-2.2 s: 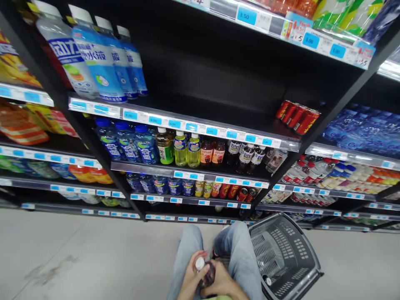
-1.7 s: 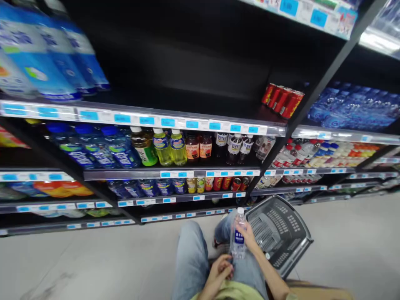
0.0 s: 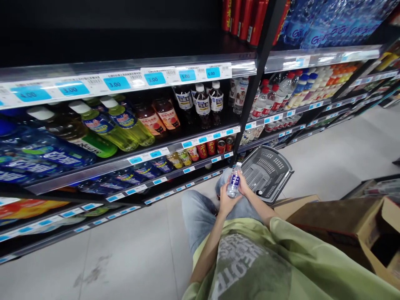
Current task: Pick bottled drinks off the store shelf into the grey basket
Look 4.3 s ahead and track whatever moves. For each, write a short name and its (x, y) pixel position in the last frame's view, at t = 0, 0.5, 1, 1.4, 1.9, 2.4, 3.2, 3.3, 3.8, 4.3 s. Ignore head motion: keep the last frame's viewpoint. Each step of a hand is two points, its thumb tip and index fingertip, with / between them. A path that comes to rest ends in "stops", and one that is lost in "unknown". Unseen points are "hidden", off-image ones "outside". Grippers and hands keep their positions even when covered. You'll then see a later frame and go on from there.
clear water bottle with purple label: (234, 182) (237, 185) (232, 189) (232, 189) (229, 191) (229, 192) (231, 194) (233, 190) (262, 168) (271, 171)
left hand: (240, 196)/(229, 183) (229, 189)/(229, 187) (224, 198)/(226, 197) (228, 202)/(221, 195) (215, 197)/(225, 205) (219, 197)/(223, 200) (217, 197)/(218, 195) (217, 197)/(219, 196) (240, 192)/(242, 190) (247, 178)/(247, 182)
right hand: (237, 168)/(233, 175) (242, 169)/(239, 173) (236, 171)/(235, 174) (234, 173)/(233, 176) (230, 177)/(233, 178) (232, 177)/(235, 178) (237, 181)/(242, 185) (242, 180)/(246, 184) (271, 167)/(272, 171) (275, 170)/(276, 172)

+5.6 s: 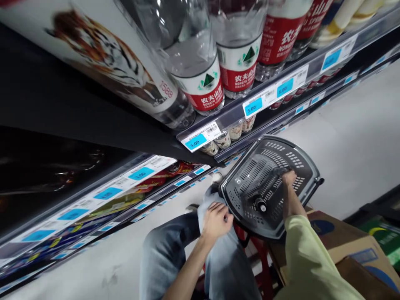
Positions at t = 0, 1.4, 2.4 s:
clear water bottle with purple label: (279, 181) (278, 215) (278, 215)
left hand: (225, 213)/(227, 219) (203, 279)/(208, 267) unknown
right hand: (285, 168)/(292, 169) (202, 225)/(202, 206) (202, 221)/(203, 203)

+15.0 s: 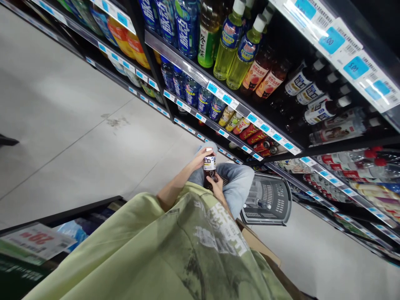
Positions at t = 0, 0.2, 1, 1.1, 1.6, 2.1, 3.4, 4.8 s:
dark oolong tea bottle with white label: (209, 169) (208, 168) (209, 167) (209, 169) (215, 179) (236, 190) (251, 202) (249, 205)
left hand: (213, 151)/(212, 149) (211, 149)/(211, 148) (211, 156)/(212, 150) (212, 164)/(213, 155) (216, 177)/(218, 169) (226, 194)/(231, 184) (204, 161)/(203, 162) (201, 161)/(199, 163)
right hand: (207, 177)/(210, 174) (213, 173)/(208, 177) (198, 177)/(207, 171) (198, 176)/(208, 171) (220, 166)/(220, 169) (239, 181)/(243, 188) (254, 202)/(253, 203) (239, 166)/(244, 164)

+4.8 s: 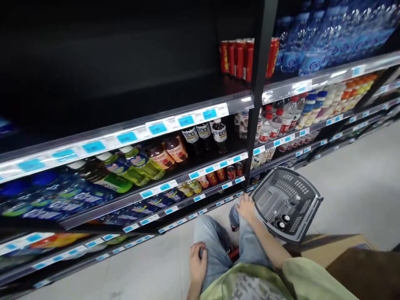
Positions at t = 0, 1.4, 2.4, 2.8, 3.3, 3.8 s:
dark oolong tea bottle with white label: (220, 135) (222, 162) (220, 249) (231, 244) (244, 238) (252, 239)
left hand: (204, 249)/(206, 250) (227, 163)/(231, 161) (225, 254)/(223, 238) (237, 255)/(232, 230) (245, 267)/(238, 240) (243, 256)/(245, 241)
right hand: (238, 204)/(239, 196) (240, 201)/(240, 195) (231, 228)/(226, 223) (229, 235)/(231, 225) (248, 219)/(249, 216) (259, 213)/(258, 217)

